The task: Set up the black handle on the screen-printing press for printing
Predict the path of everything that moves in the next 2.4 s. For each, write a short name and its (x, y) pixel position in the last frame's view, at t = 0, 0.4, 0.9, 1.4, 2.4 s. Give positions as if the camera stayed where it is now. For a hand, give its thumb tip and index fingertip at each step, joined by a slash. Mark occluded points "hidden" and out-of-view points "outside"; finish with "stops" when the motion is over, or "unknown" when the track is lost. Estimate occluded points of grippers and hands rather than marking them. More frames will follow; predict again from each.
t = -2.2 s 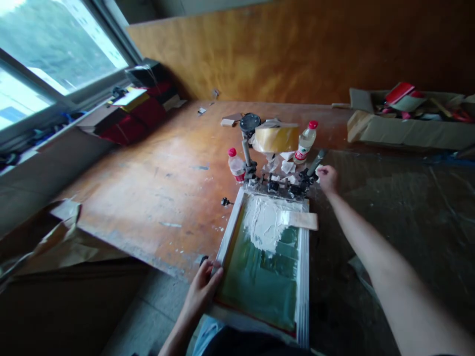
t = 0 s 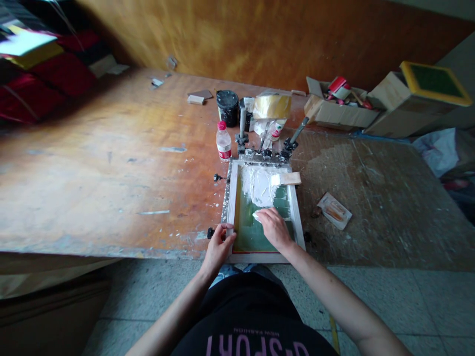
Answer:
small crumpled tissue wad: (257, 216) (259, 225) (262, 216) (252, 216) (261, 209)
right hand: (260, 218)/(253, 217) (262, 226)/(255, 227) (265, 222)/(257, 221) (258, 222)/(251, 221) (263, 216)/(256, 217)

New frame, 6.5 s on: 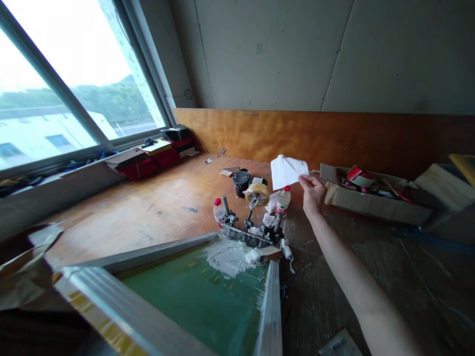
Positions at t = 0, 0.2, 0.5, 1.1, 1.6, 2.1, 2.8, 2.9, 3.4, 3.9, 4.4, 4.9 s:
aluminium printing screen with green mesh: hidden hidden (192, 294) (192, 294) (192, 294) (187, 291) (180, 296) stops
white tissue sheet: (287, 172) (324, 211) outside (230, 345) (223, 271) (223, 266) (226, 288) (224, 298) (238, 329) (245, 329) (242, 322) (238, 301)
right hand: (300, 178)/(300, 178) (349, 229)/(356, 226) outside outside/(218, 352) (198, 296)/(207, 294) (198, 287)/(205, 292) (196, 311)/(203, 312) (196, 322)/(204, 316) (213, 350)/(221, 343) (219, 352)/(229, 343) (216, 342)/(225, 333) (209, 322)/(217, 314)

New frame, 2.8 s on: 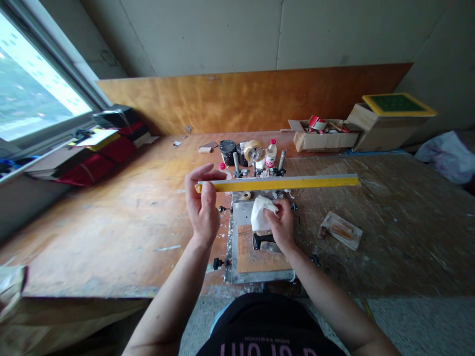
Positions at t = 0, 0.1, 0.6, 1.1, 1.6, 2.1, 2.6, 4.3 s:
aluminium printing screen with green mesh: (272, 183) (273, 183) (273, 183) (273, 183) (273, 183) (273, 183) (273, 183) (272, 229)
white tissue sheet: (262, 214) (263, 220) (278, 232) (282, 230) (279, 228) (272, 218) (259, 219) (293, 192)
left hand: (203, 181)/(213, 173) (200, 189)/(202, 181) (268, 193)/(271, 196) (266, 198)/(267, 202) (268, 192)/(270, 195) (254, 212)/(250, 216) (255, 217)/(254, 218) (218, 229)/(225, 237)
right hand: (266, 210)/(270, 210) (268, 216)/(271, 212) (282, 226)/(284, 222) (285, 225)/(287, 221) (281, 223)/(282, 219) (275, 214)/(276, 211) (260, 218)/(258, 218) (303, 204)/(306, 200)

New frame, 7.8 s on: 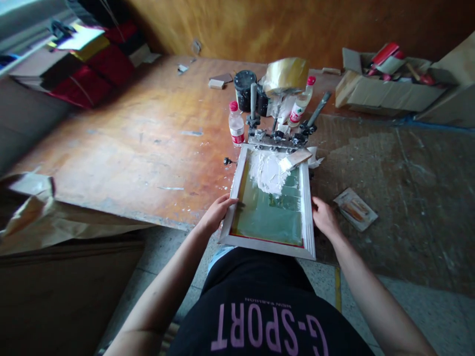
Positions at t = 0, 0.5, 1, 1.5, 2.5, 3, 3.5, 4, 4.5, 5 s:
left hand: (239, 200)/(241, 200) (240, 201)/(241, 201) (240, 199)/(240, 200) (231, 201)/(238, 196) (236, 212)/(243, 205) (234, 208)/(242, 199) (230, 209)/(240, 197) stops
right hand: (305, 201)/(303, 197) (307, 198)/(305, 195) (306, 191)/(303, 188) (303, 207)/(299, 190) (296, 214)/(290, 201) (301, 213)/(298, 195) (304, 217)/(297, 201) (301, 219)/(294, 204) (301, 219)/(294, 205) (299, 222)/(293, 205)

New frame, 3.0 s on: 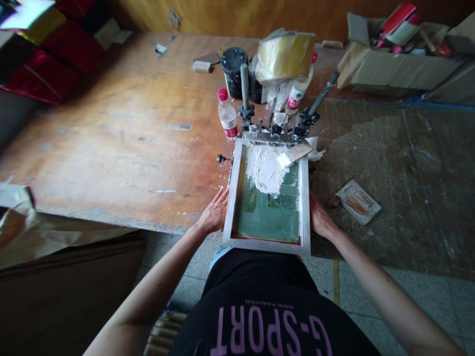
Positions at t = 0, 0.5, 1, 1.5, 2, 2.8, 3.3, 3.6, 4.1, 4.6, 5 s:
right hand: (303, 211)/(299, 194) (307, 215)/(299, 199) (303, 217)/(296, 203) (303, 217)/(296, 204) (301, 221)/(294, 204) (299, 223)/(292, 207) (298, 226)/(291, 208) (297, 226)/(291, 209) (298, 225)/(291, 208) (300, 225)/(295, 206) (299, 223)/(294, 205)

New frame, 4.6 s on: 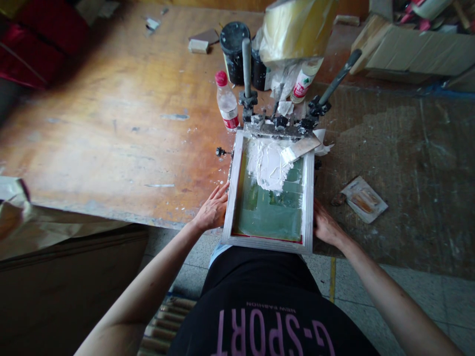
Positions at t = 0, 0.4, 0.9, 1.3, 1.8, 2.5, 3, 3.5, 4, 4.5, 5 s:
left hand: (229, 212)/(239, 201) (229, 211)/(239, 200) (230, 212)/(239, 200) (229, 212)/(239, 201) (229, 212)/(239, 200) (236, 213)/(230, 191) (235, 213)/(229, 191) (237, 212)/(233, 190) (238, 211)/(238, 194) (238, 211)/(239, 195) (239, 210)/(239, 198)
right hand: (303, 224)/(298, 204) (302, 222)/(297, 204) (303, 221)/(297, 205) (303, 221)/(297, 204) (305, 220)/(297, 203) (309, 213)/(313, 195) (309, 212)/(313, 196) (309, 207)/(309, 197) stops

